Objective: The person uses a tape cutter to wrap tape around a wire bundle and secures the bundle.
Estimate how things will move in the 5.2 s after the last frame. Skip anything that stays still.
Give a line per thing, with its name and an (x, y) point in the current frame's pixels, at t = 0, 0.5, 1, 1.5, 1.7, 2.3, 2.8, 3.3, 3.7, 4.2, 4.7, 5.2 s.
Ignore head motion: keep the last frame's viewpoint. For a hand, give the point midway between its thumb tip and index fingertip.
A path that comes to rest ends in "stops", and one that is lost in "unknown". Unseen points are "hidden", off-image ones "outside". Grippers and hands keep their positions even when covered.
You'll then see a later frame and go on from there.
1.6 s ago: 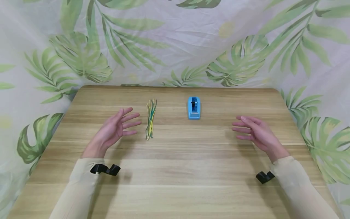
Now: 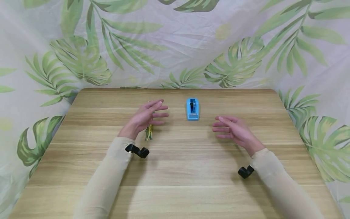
left hand: (157, 101) (170, 100) (176, 100) (181, 101) (181, 101) stops
right hand: (210, 118) (206, 118) (203, 117) (200, 115) (199, 114) (195, 113) (194, 112) (192, 111) (190, 111) (186, 112) stops

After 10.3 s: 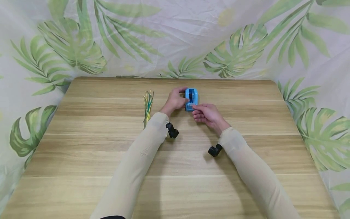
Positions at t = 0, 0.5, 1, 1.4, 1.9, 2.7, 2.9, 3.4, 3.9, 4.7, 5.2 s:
right hand: (186, 107) (186, 108) (186, 109) (185, 110) (186, 111) (186, 113) (186, 113) (186, 114) (186, 115) (186, 118) (186, 119)

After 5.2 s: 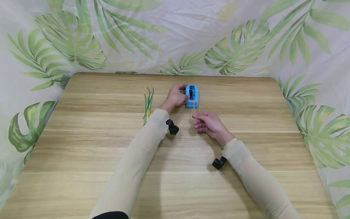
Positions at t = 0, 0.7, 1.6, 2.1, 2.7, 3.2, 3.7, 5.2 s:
clear tape strip: (194, 108) (194, 109) (194, 111) (194, 112) (194, 112) (195, 113) stops
right hand: (186, 116) (187, 118) (187, 120) (187, 122) (187, 123) (187, 124) (188, 125) (188, 128)

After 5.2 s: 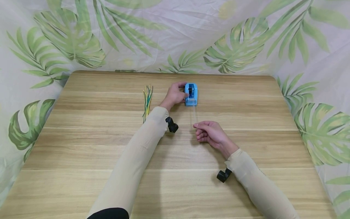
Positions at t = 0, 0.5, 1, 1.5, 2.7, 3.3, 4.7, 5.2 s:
left hand: (181, 89) (181, 89) (181, 89) (181, 89) (181, 89) (181, 89) (160, 92) (139, 95)
right hand: (188, 126) (187, 129) (187, 130) (187, 130) (188, 132) (188, 133) (185, 135) (185, 135)

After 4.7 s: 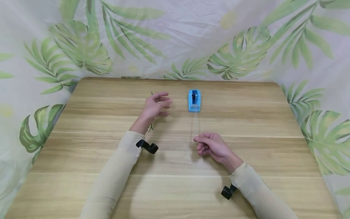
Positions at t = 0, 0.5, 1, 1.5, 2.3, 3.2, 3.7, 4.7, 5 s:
green and yellow wire bundle: (151, 111) (151, 111) (151, 111) (151, 111) (149, 111) (145, 110) (145, 110) (141, 110) (141, 110)
left hand: (164, 97) (144, 101) (141, 103) (146, 106) (144, 110) (142, 110) (142, 111) (140, 111) (139, 110)

